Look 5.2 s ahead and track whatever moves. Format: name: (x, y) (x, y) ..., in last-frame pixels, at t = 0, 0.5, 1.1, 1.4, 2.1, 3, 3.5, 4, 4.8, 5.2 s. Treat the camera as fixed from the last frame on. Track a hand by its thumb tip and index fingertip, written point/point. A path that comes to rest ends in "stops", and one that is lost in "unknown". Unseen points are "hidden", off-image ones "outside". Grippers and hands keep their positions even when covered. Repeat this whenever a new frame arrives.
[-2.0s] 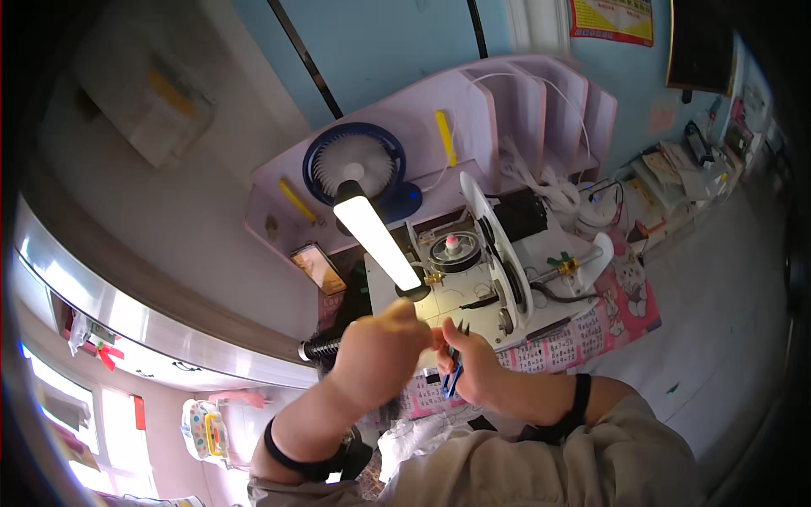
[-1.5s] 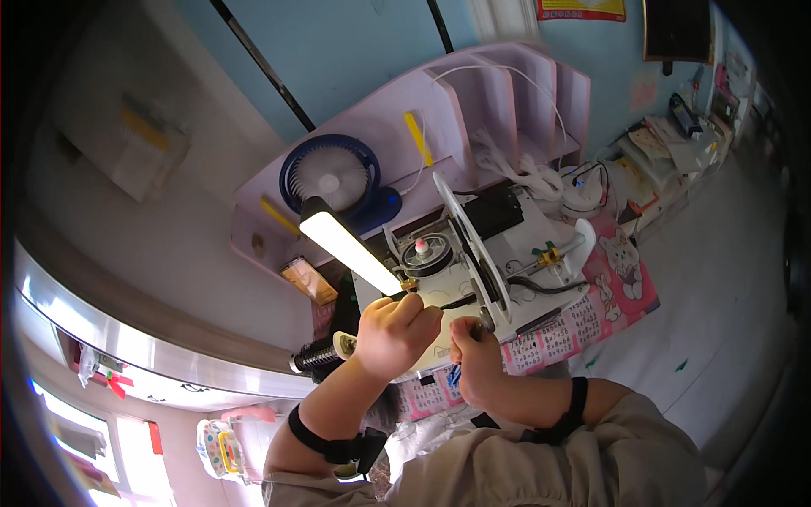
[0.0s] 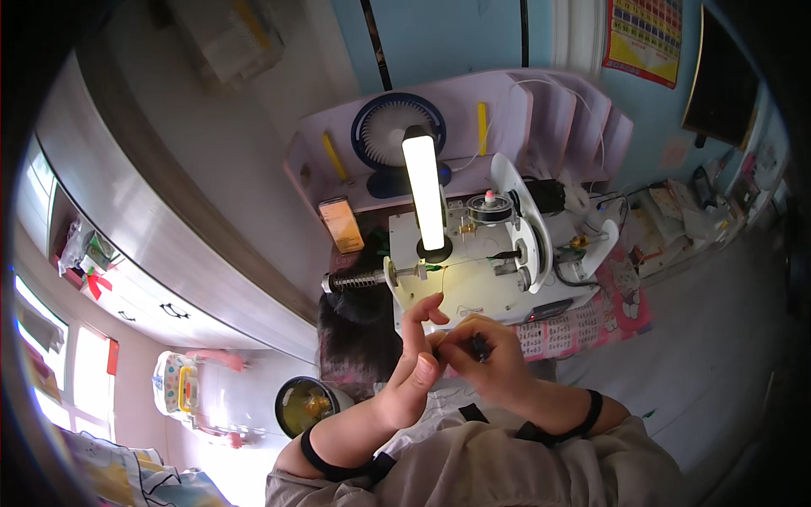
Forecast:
blue-handled thread snips: (479, 345) (497, 365) (491, 378) (459, 372) (482, 347) (502, 347) (508, 342) (500, 345) (494, 331) (488, 329)
thin strand of dark hair: (438, 354) (453, 357) (444, 365) (440, 365) (451, 359) (458, 348) (462, 350) (463, 348) (463, 341) (460, 337)
left hand: (422, 361)/(436, 294) (450, 374)/(442, 332) (437, 382)/(438, 361) (427, 371)/(434, 362) (441, 368)/(444, 359) (453, 362)/(451, 349) (460, 364)/(457, 351) (459, 359)/(456, 342) (459, 350)/(454, 339) (443, 335)/(442, 325)
right hand: (446, 350)/(443, 341) (459, 359)/(459, 350) (452, 376)/(452, 361) (439, 381)/(441, 323) (442, 378)/(443, 335) (466, 351)/(465, 337) (468, 349)/(471, 342) (470, 350)/(475, 342) (467, 344)/(472, 336) (470, 336)/(472, 333)

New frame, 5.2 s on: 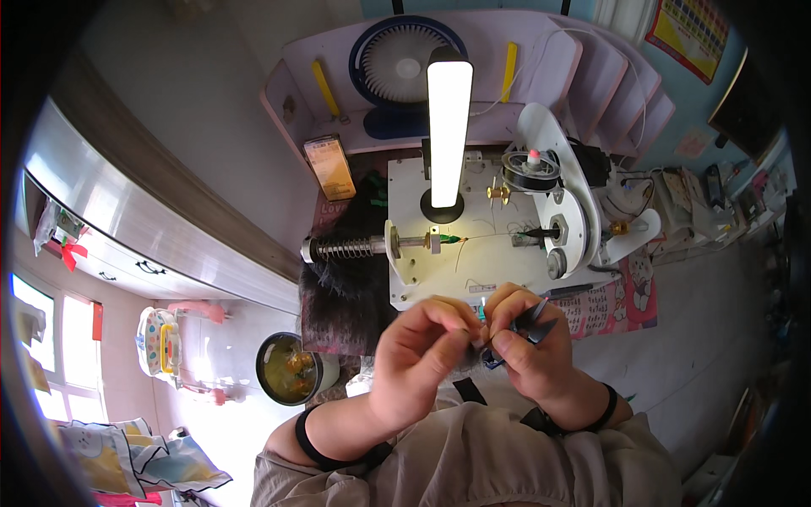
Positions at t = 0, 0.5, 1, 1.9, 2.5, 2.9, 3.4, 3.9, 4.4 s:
blue-handled thread snips: (517, 333) (520, 320) (500, 298) (497, 289) (500, 278) (496, 274) (438, 327) hidden hidden
thin strand of dark hair: (483, 342) (485, 310) (484, 261) (491, 242) stops
left hand: (461, 339)/(461, 327) (482, 324)/(475, 314) (475, 276)/(482, 250) (478, 247)/(483, 238) (479, 247)/(480, 239) stops
right hand: (494, 340)/(496, 336) (498, 310)/(497, 308) (493, 263)/(490, 263) (497, 249)/(492, 253) (491, 252)/(493, 251) (494, 251)/(492, 249) (427, 285)/(415, 286) (414, 293)/(399, 305) (411, 300)/(395, 308)

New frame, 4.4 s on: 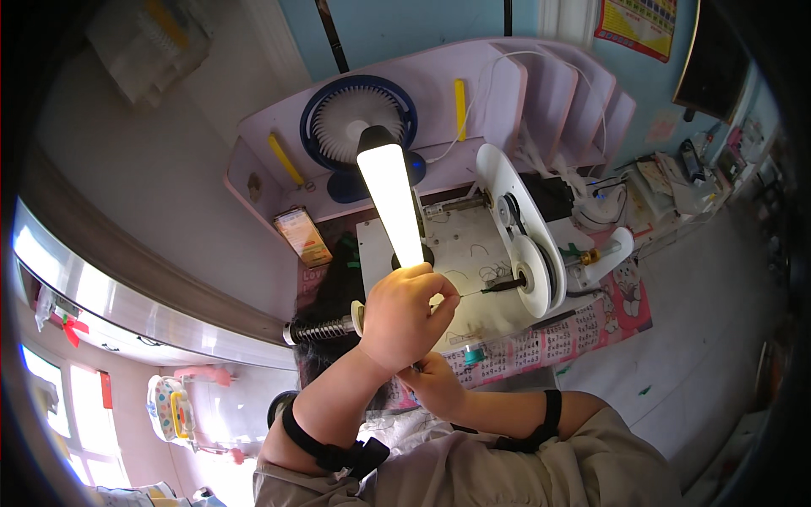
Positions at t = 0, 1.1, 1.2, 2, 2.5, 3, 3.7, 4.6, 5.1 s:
blue-handled thread snips: hidden (434, 365) (460, 358) (507, 342) (522, 357) (529, 373) (533, 376) (478, 340) (477, 337)
thin strand of dark hair: (464, 295) (452, 300) (444, 305) (448, 345) (461, 350) (468, 362) (474, 367) (439, 311) (462, 299)
left hand: (453, 303)/(446, 302) (443, 309)/(454, 288) (427, 322)/(444, 272) (448, 357)/(416, 274) (465, 364)/(433, 288) (455, 369)/(458, 330) (464, 378)/(467, 337) (409, 320)/(398, 306) (451, 311)/(451, 300)
right hand: (393, 363)/(382, 370) (409, 370)/(405, 365) (434, 360)/(431, 346) (463, 344)/(466, 334) (474, 353)/(481, 342) (481, 366)/(482, 358) (485, 370)/(492, 362) (464, 305)/(467, 306) (469, 301)/(470, 305)

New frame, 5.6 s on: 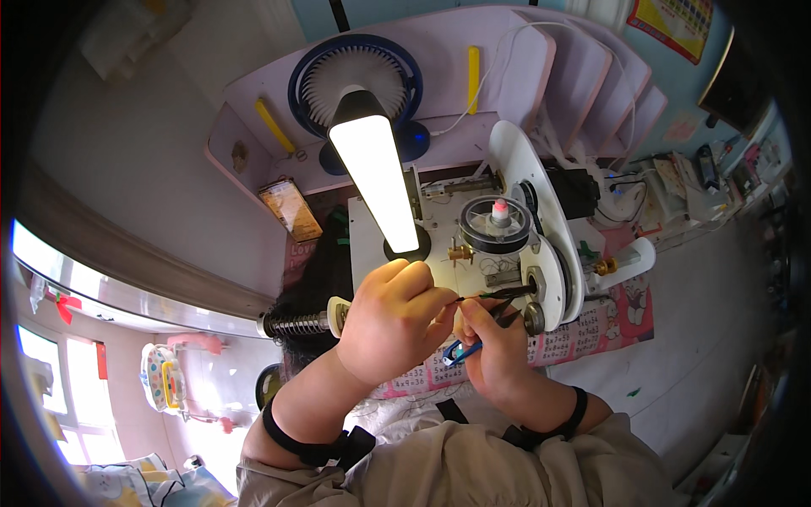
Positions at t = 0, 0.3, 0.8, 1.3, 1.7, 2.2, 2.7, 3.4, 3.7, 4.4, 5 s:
blue-handled thread snips: (475, 341) (478, 340) (479, 336) (475, 327) (471, 331) (423, 377) (411, 365) (410, 365) (409, 368) (480, 349) (473, 341)
left hand: (443, 308)/(451, 300) (445, 312)/(448, 301) (445, 305)/(446, 297) (449, 306)/(446, 297) (451, 307)/(447, 299) (451, 303)/(446, 298) (454, 301)/(448, 299) (452, 301)/(445, 299) (451, 301)/(445, 296) (439, 314)/(433, 287) (451, 309)/(459, 300)
right hand: (467, 301)/(472, 311) (467, 310)/(470, 309) (468, 303)/(472, 301) (464, 303)/(465, 298) (467, 299)/(466, 298) (410, 338)/(402, 340) (386, 352)/(377, 362) (383, 362)/(375, 366) (383, 369)/(368, 361) (494, 306)/(482, 300) (487, 294)/(479, 286)

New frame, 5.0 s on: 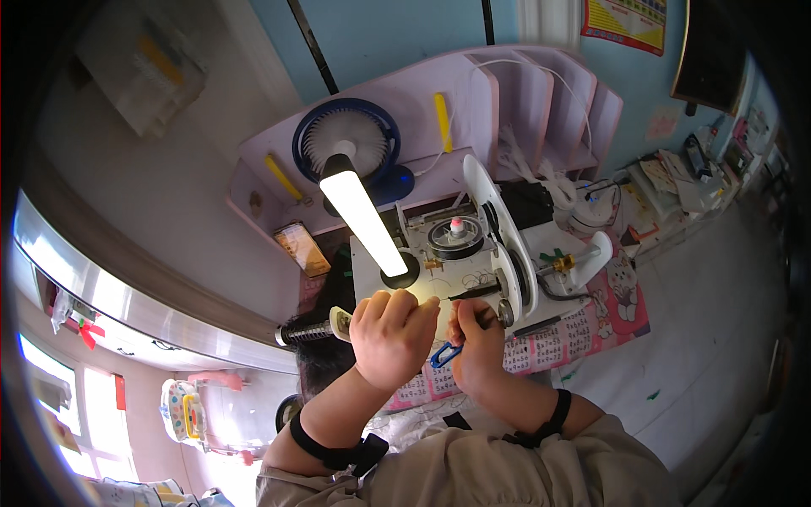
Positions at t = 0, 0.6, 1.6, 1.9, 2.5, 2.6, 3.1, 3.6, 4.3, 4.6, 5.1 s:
blue-handled thread snips: (457, 345) (463, 366) (461, 357) (460, 336) (463, 354) (463, 349) (473, 346) (463, 354) (463, 362) (466, 357) (473, 357)
thin strand of dark hair: (446, 299) (433, 304) (425, 308) (415, 321) (417, 320) (417, 336) (428, 348) (424, 356) (415, 352) (427, 350) (428, 355)
left hand: (430, 313)/(433, 304) (430, 326)/(437, 320) (432, 339)/(449, 322) (441, 367)/(450, 360) (411, 355)/(394, 291) (410, 354)/(393, 293) (425, 363)/(398, 306) (414, 356)/(403, 350) (400, 361)/(380, 345) (420, 366)/(421, 347) (421, 372)/(419, 353)
right hand: (465, 303)/(460, 297) (467, 348)/(466, 338) (454, 322)/(449, 317) (440, 319)/(440, 313) (428, 357)/(427, 336) (426, 351)/(427, 339) (436, 350)/(444, 341) (430, 354)/(440, 347) (438, 363)/(443, 358) (429, 352)/(436, 348) (432, 358)/(440, 350)

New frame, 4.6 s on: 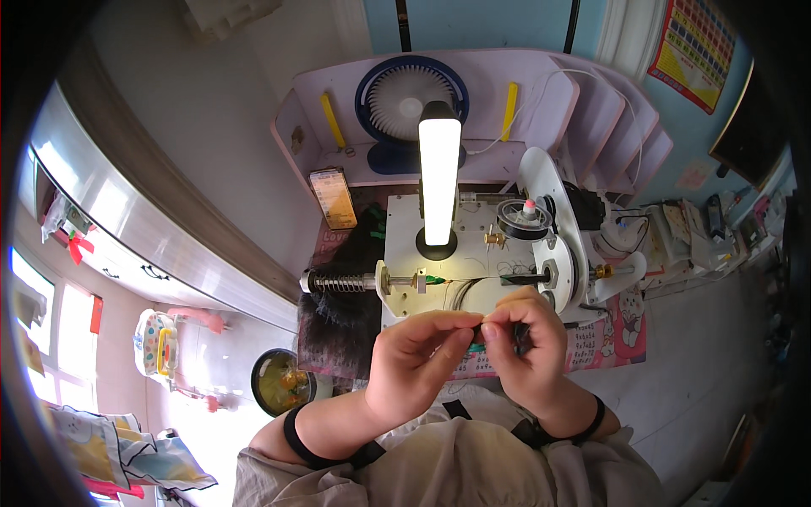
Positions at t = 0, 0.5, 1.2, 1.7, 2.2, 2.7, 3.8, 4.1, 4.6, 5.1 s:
blue-handled thread snips: (520, 337) (526, 338) (536, 345) (516, 350) (485, 324) (489, 324) (488, 316) (485, 318) (438, 340) (424, 338)
thin strand of dark hair: (480, 323) (480, 329) (456, 309) (461, 296) (475, 282) (480, 285) (480, 287) (485, 283) stops
left hand: (468, 339)/(473, 320) (468, 346)/(471, 325) (470, 356)/(484, 344) (460, 346)/(481, 318) (465, 289)/(475, 265) (470, 289)/(473, 280) (473, 290)/(472, 281) (474, 286)/(473, 282) stops
right hand: (483, 326)/(492, 323) (485, 333)/(494, 325) (510, 351)/(517, 338) (510, 335)/(511, 332) (486, 284)/(481, 284) (492, 288)/(485, 287) (485, 289)/(482, 289) (487, 288)/(486, 285) (414, 335)/(405, 322) (405, 343)/(398, 341)

